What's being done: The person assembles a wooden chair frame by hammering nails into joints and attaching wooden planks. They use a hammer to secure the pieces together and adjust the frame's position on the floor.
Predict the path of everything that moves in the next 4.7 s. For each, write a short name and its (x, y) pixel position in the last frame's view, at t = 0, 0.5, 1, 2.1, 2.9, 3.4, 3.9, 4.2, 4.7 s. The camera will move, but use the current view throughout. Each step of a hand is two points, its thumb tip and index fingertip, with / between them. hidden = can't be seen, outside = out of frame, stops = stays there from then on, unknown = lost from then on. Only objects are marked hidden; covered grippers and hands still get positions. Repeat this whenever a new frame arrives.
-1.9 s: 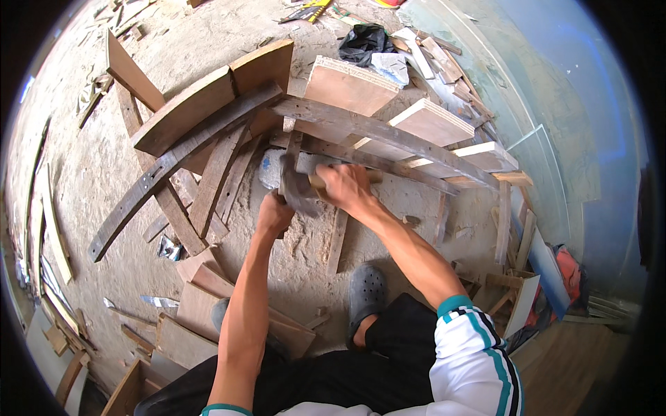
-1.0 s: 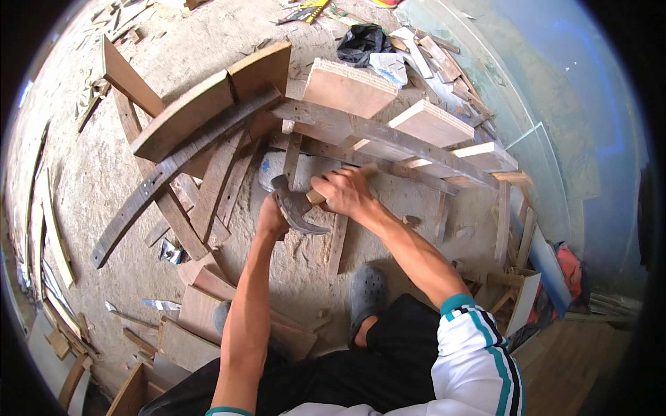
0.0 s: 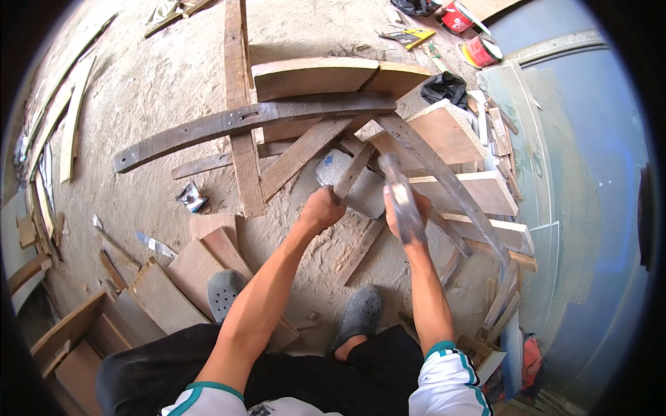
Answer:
claw hammer with wooden handle: (403, 203) (408, 191) (400, 164) (422, 183) (407, 177) (407, 182) (405, 175) (428, 206) (412, 202)
wooden chair frame with plank slats: (364, 135) (370, 134) (375, 131) (379, 131) (391, 132) (395, 135) (394, 131) (379, 133) (389, 133)
left hand: (341, 204)/(335, 198) (345, 202)/(339, 198) (343, 201)/(336, 201) (345, 202)/(338, 201) (356, 200)/(350, 202) (358, 201)/(354, 203) (357, 202)/(352, 203) (345, 204)/(337, 205) (349, 201)/(344, 202)
right hand: (387, 193)/(392, 194) (390, 188)/(394, 186) (384, 171)/(394, 175) (398, 175)/(400, 173) (402, 185)/(408, 187) (399, 187)/(406, 186) (399, 178)/(403, 175) (401, 182)/(406, 180) (397, 187)/(402, 191)

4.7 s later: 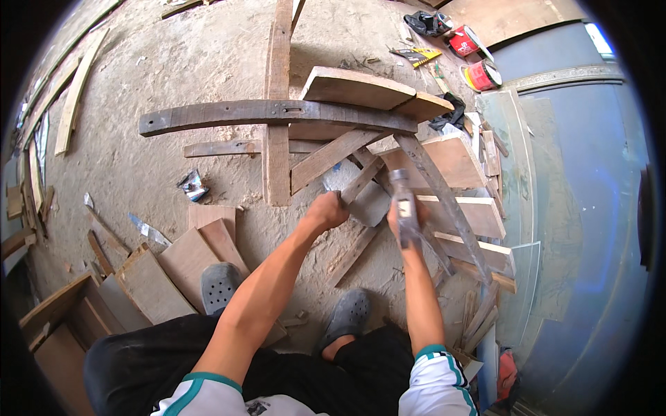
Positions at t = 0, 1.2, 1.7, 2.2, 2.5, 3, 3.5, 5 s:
claw hammer with wooden handle: (406, 211) (397, 196) (395, 206) (373, 252) (379, 276) stops
wooden chair frame with plank slats: (387, 146) (389, 151) (381, 143) (385, 154) (386, 152) (395, 157) (397, 157) (397, 149)
left hand: (344, 206)/(338, 207) (350, 207)/(344, 208) (342, 206)/(334, 206) (347, 205)/(339, 206) (350, 202)/(340, 206) (347, 205)/(337, 209) (346, 204)/(338, 208) (403, 180)/(384, 166)
right hand: (393, 197)/(396, 201) (387, 197)/(394, 198) (389, 214)/(394, 216) (376, 265)/(381, 261) (398, 239)/(407, 234) (450, 155)/(461, 167) (452, 156)/(464, 170) (450, 193)/(461, 179)

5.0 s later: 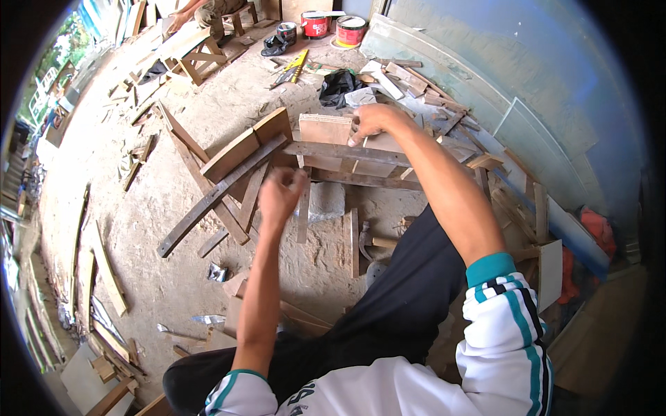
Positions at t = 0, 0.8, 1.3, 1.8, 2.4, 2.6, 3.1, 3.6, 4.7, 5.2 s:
wooden chair frame with plank slats: (297, 156) (295, 156) (292, 158) (262, 113) (255, 140) (252, 143) (268, 174) (267, 175) (275, 173) (274, 174)
left hand: (303, 173)/(291, 175) (213, 163)/(209, 179) (201, 190)/(194, 197) (146, 162)/(153, 171) (184, 197)/(175, 210) (181, 202)/(176, 212) (197, 226)/(195, 234) (197, 222)/(193, 228) (199, 217)/(195, 228) (198, 216)/(193, 228)
right hand: (354, 146)/(363, 127) (372, 157)/(378, 145) (372, 143)/(372, 137) (345, 97)/(341, 98) (326, 140)/(310, 129) (329, 145)/(309, 134) (344, 198)/(327, 182) (283, 180)/(288, 155) (265, 161)/(285, 157) (258, 161)/(293, 138)

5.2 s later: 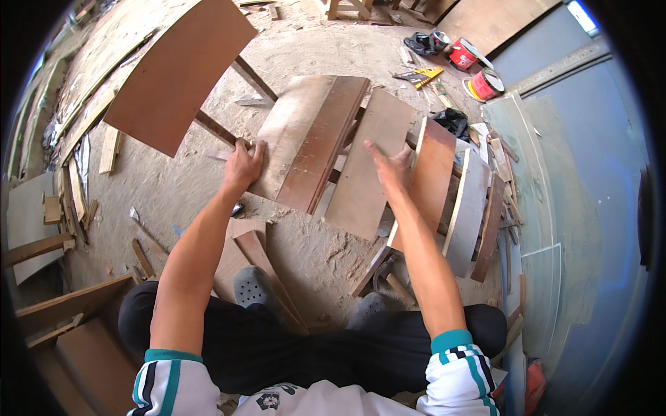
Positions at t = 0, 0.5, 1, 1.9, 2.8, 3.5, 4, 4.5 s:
wooden chair frame with plank slats: (368, 164) (359, 165) (352, 157) (387, 165) (384, 173) (369, 173) (382, 175) (377, 174)
left hand: (262, 142)/(246, 147) (254, 144)/(239, 150) (317, 113)/(300, 100) (378, 140)/(375, 109) (377, 143)/(377, 109) (385, 148)/(379, 113) (375, 140)/(378, 117) (371, 145)/(374, 119)
right hand: (367, 143)/(405, 147) (360, 143)/(400, 143) (405, 140)/(414, 139) (482, 213)/(490, 212) (481, 220)/(494, 220) (471, 228)/(486, 228) (471, 208)/(484, 194) (464, 213)/(478, 197)

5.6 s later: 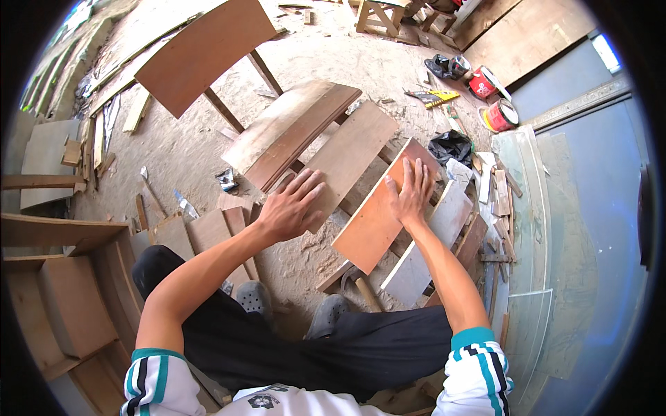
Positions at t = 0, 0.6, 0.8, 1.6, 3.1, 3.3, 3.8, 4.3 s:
wooden chair frame with plank slats: (343, 166) (341, 163) (340, 163) (330, 163) (335, 140) (332, 137) (336, 157) (323, 165)
left hand: (321, 214)/(322, 183) (294, 170)/(287, 178) (281, 124)/(270, 143) (280, 103)/(259, 115) (257, 66)/(266, 78) (295, 59)/(292, 77) (293, 70)/(293, 83) (268, 94)/(270, 97)
right hand: (387, 180)/(409, 159) (393, 176)/(409, 152) (438, 187)/(457, 179) (477, 223)/(479, 239) (552, 223)/(531, 214) (541, 212)/(525, 207) (534, 224)/(504, 218) (505, 229)/(496, 233)

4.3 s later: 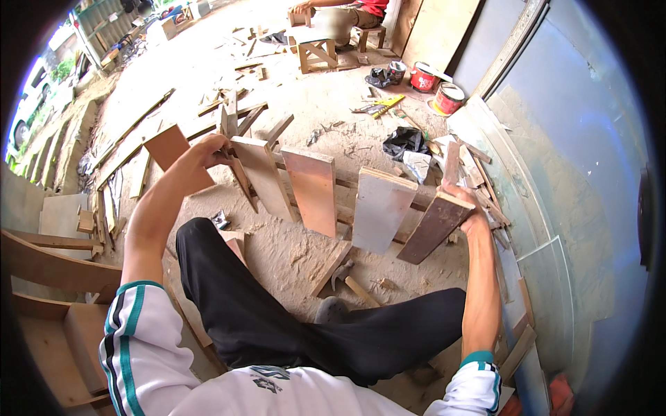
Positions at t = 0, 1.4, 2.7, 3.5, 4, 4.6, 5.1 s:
wooden chair frame with plank slats: (271, 179) (244, 161) (261, 131) (364, 176) (314, 178) (309, 175) (326, 179)
left hand: (228, 143)/(230, 145) (241, 120)/(230, 117) (241, 190)/(249, 208) (272, 155)/(272, 143) (238, 163)/(242, 149) (240, 162)/(243, 148) (265, 162)/(261, 151)
right hand: (445, 180)/(441, 188) (316, 299)/(338, 302) (339, 73)/(357, 73) (443, 231)/(448, 234) (396, 234)/(403, 242) (407, 224)/(413, 234) (419, 244)/(422, 250)

